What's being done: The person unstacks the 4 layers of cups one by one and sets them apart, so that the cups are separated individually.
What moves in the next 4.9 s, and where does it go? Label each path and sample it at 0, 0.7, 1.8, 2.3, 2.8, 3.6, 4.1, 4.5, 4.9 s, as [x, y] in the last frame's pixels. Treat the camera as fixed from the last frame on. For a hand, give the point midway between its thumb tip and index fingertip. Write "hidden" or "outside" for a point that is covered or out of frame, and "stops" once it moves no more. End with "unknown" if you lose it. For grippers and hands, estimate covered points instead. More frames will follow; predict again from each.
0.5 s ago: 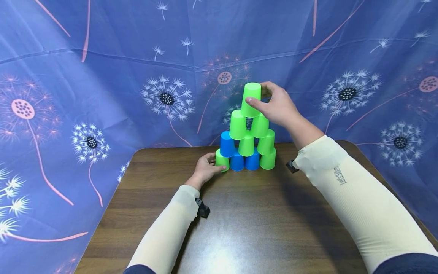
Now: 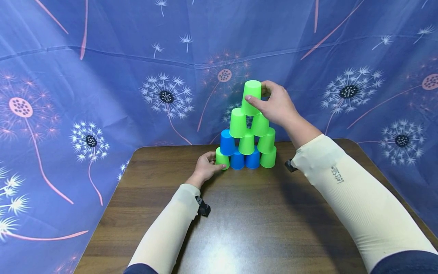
green plastic cup: [252, 97] [317, 88] [351, 138] [366, 136] stops
green plastic cup: [260, 124] [260, 124] [260, 124] [260, 124] [260, 124] [262, 120] [267, 116] [283, 111] [298, 115]
right hand: [256, 90] [324, 81] [360, 138] [358, 124] [306, 102] [267, 112] [268, 109] [285, 104] [301, 108]

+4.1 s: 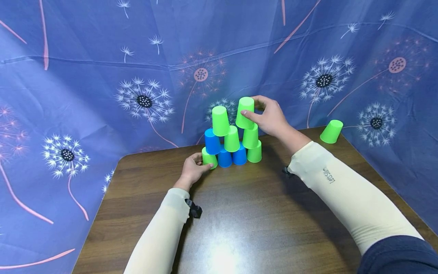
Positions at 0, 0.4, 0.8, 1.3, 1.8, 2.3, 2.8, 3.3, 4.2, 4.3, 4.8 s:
green plastic cup: [245, 113] [260, 107] [275, 109] [290, 117] [305, 125] [311, 129] [312, 133] stops
right hand: [248, 106] [265, 99] [281, 102] [297, 109] [312, 118] [319, 122] [322, 126] [322, 128] [291, 103] [279, 103] [241, 109]

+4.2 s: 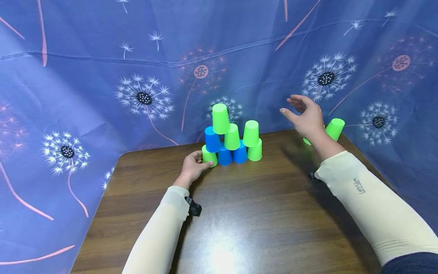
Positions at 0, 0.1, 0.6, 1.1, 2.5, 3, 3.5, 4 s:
green plastic cup: [220, 119] [220, 119] [220, 119] [220, 119] [262, 105] [303, 116] [333, 129] [342, 139]
right hand: [292, 102] [280, 102] [242, 107] [227, 111] [268, 99] [312, 110] [343, 123] [354, 133]

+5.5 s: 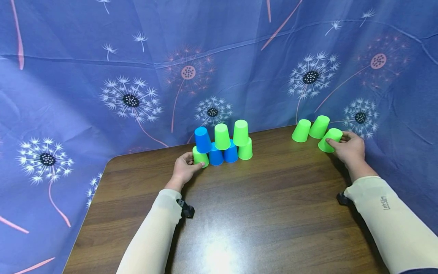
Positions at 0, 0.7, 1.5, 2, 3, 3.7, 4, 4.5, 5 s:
green plastic cup: [240, 132] [240, 132] [240, 132] [240, 132] [240, 133] [242, 130] [247, 129] [261, 127] [278, 128]
right hand: [340, 135] [342, 130] [299, 114] [268, 121] [244, 126] [246, 123] [250, 122] [266, 120] [284, 120]

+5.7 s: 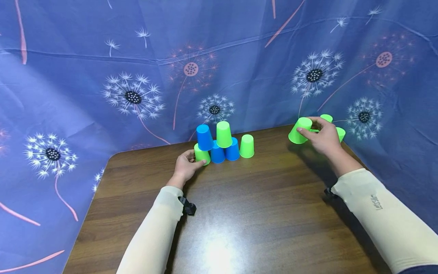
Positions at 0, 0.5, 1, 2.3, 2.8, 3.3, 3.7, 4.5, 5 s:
green plastic cup: [300, 130] [308, 138] [311, 142] [312, 145] [307, 146] stops
right hand: [307, 123] [317, 130] [321, 135] [321, 136] [307, 127] [273, 127] [252, 129] [232, 129] [227, 128]

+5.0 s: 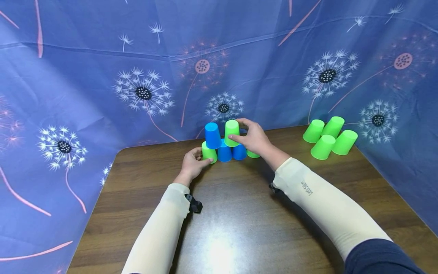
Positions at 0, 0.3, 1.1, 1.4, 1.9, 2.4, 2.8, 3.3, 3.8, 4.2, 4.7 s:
green plastic cup: [232, 133] [232, 133] [241, 130] [246, 128] [258, 128] [274, 129] [286, 130] [304, 134] [322, 141] [332, 147] [340, 153]
right hand: [236, 127] [235, 127] [244, 124] [251, 122] [263, 122] [280, 123] [294, 124] [314, 128] [333, 135] [342, 142] [351, 148]

